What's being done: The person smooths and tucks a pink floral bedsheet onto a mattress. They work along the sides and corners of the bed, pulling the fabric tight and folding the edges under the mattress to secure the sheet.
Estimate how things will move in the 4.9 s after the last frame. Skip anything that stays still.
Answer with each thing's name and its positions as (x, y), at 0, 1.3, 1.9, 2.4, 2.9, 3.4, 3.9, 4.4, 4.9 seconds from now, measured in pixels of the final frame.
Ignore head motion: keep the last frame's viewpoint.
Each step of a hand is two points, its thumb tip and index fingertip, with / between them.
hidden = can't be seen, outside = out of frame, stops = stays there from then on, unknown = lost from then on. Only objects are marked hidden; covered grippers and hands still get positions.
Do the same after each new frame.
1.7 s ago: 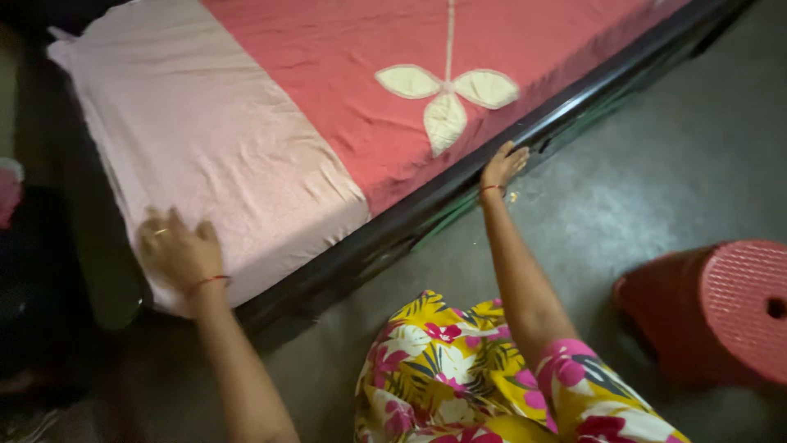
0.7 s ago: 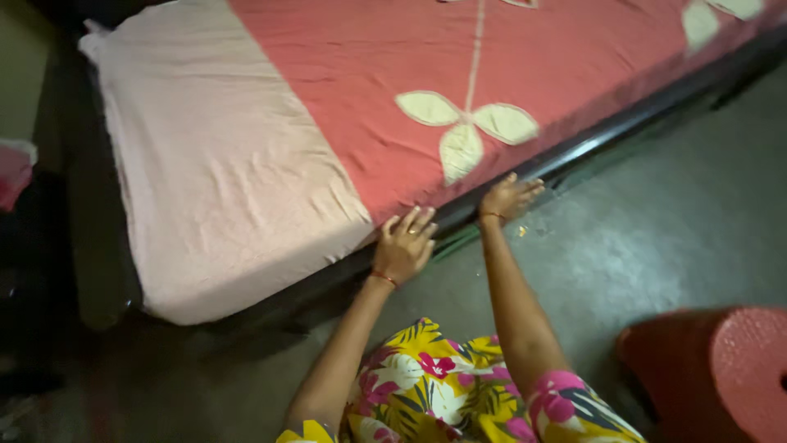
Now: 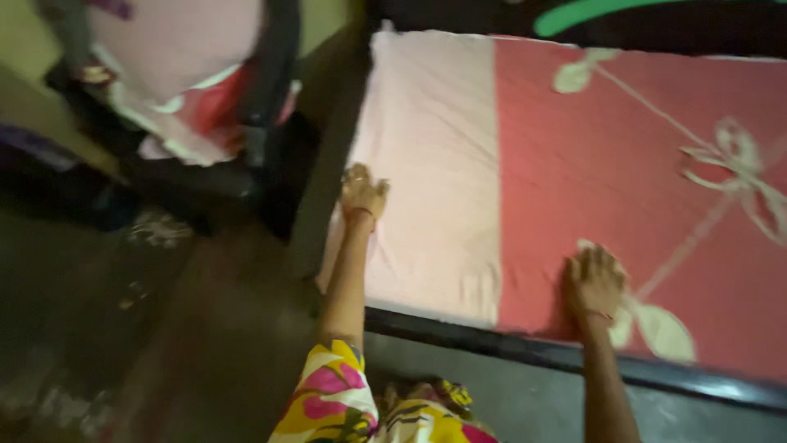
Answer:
pink floral bedsheet: (590, 191) (664, 176) (747, 280) (747, 280) (747, 280) (747, 280) (533, 99) (476, 108) (456, 116)
left hand: (394, 182)/(369, 165) (389, 227)/(360, 200) (464, 244)/(436, 219) (462, 247)/(425, 223) (483, 276)/(448, 232) (369, 138)/(332, 109) (397, 134)/(373, 141) (354, 122)/(322, 126) (354, 123)/(322, 126)
right hand: (571, 259)/(588, 247) (550, 269)/(577, 250) (560, 325)/(563, 300) (556, 275)/(545, 260) (475, 193)/(472, 183) (483, 77)/(483, 52) (380, 111)/(368, 80) (347, 79)/(331, 49) (333, 76)/(326, 60)

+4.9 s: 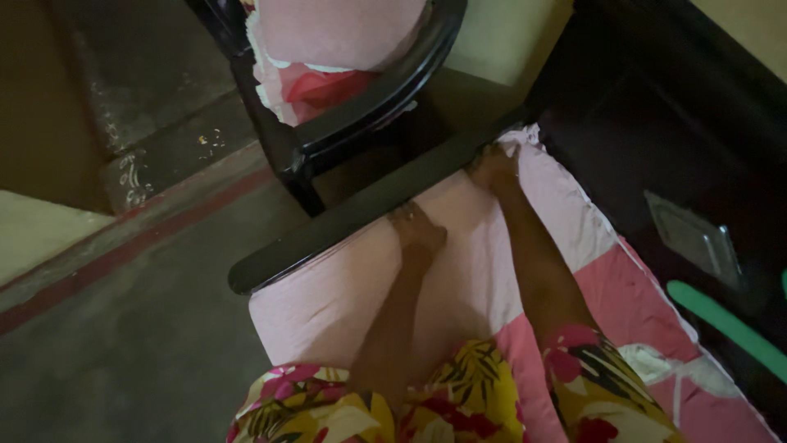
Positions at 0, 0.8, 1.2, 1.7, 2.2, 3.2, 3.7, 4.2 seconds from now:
pink floral bedsheet: (510, 308) (507, 296) (508, 293) (509, 297) (512, 297) (555, 355) (534, 313) (514, 319)
left hand: (437, 221)/(414, 198) (434, 222)/(412, 199) (432, 224)/(410, 201) (432, 225)/(410, 202) (429, 225)/(407, 203) (415, 225)/(392, 200) (427, 235)/(412, 210) (443, 241)/(436, 219)
right hand: (465, 167)/(474, 149) (480, 150)/(497, 130) (478, 148)/(494, 135) (484, 150)/(499, 132) (492, 144)/(510, 126) (563, 234)/(598, 227) (533, 232)/(550, 232) (480, 249)/(480, 232)

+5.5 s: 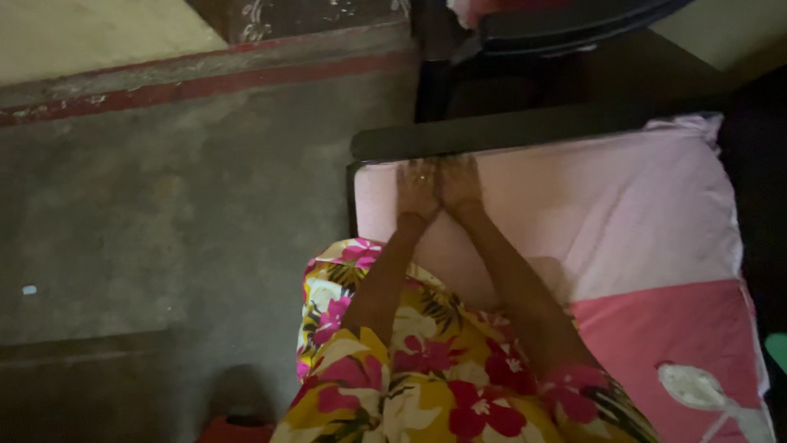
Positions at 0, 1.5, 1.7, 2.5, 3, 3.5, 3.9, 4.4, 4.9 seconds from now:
pink floral bedsheet: (596, 277) outside outside outside outside outside outside outside outside
left hand: (440, 185)/(434, 162) (639, 342)/(694, 305) (647, 348)/(699, 310) (718, 396)/(753, 347) (728, 390)/(739, 333) (737, 399)/(720, 337) (722, 404)/(698, 343) (732, 299)/(760, 287) (699, 293)/(742, 283)
right hand: (443, 173)/(441, 156) outside outside (660, 433)/outside outside outside outside (709, 433)/outside (715, 314)/(739, 329)

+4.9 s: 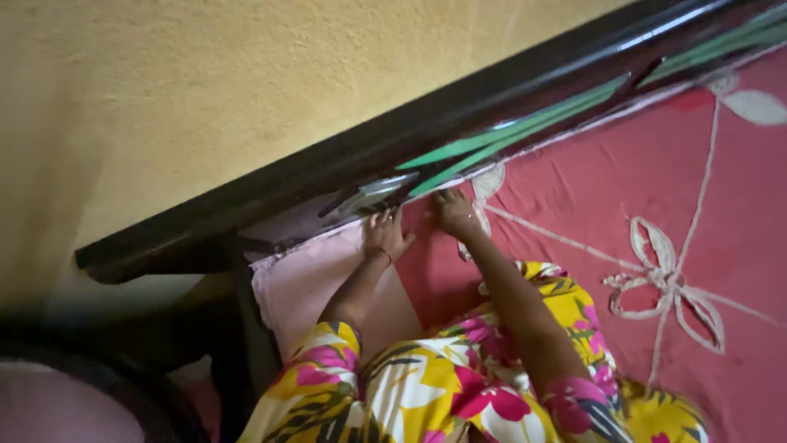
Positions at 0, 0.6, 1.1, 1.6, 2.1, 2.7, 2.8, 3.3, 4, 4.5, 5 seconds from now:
pink floral bedsheet: (578, 240) (582, 229) (583, 246) (556, 259) (546, 258) (543, 260) (543, 259) (543, 267) (534, 261) (538, 264) (538, 267)
left hand: (414, 234)/(399, 206) (415, 229)/(403, 201) (418, 232)/(409, 208) (416, 239)/(402, 212) (379, 252)/(371, 238) (372, 253)/(359, 247) (379, 251)/(364, 250) (349, 260)/(333, 251) (302, 258)/(291, 254) (305, 254)/(291, 256) (395, 245)/(381, 233)
right hand: (429, 216)/(437, 196) (423, 210)/(434, 187) (423, 209)/(435, 183) (413, 273)/(428, 231) (411, 285)/(427, 234) (412, 293)/(430, 239) (412, 293)/(429, 239) (411, 294)/(431, 242) (413, 289)/(433, 239) stops

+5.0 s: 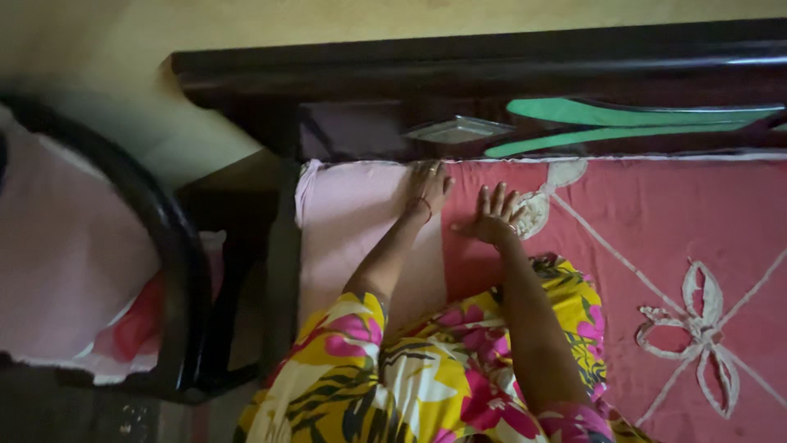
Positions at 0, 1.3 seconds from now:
pink floral bedsheet: (578, 265) (667, 241)
left hand: (452, 181)/(442, 165) (470, 154)/(449, 147)
right hand: (449, 226)/(486, 184) (544, 143)/(553, 131)

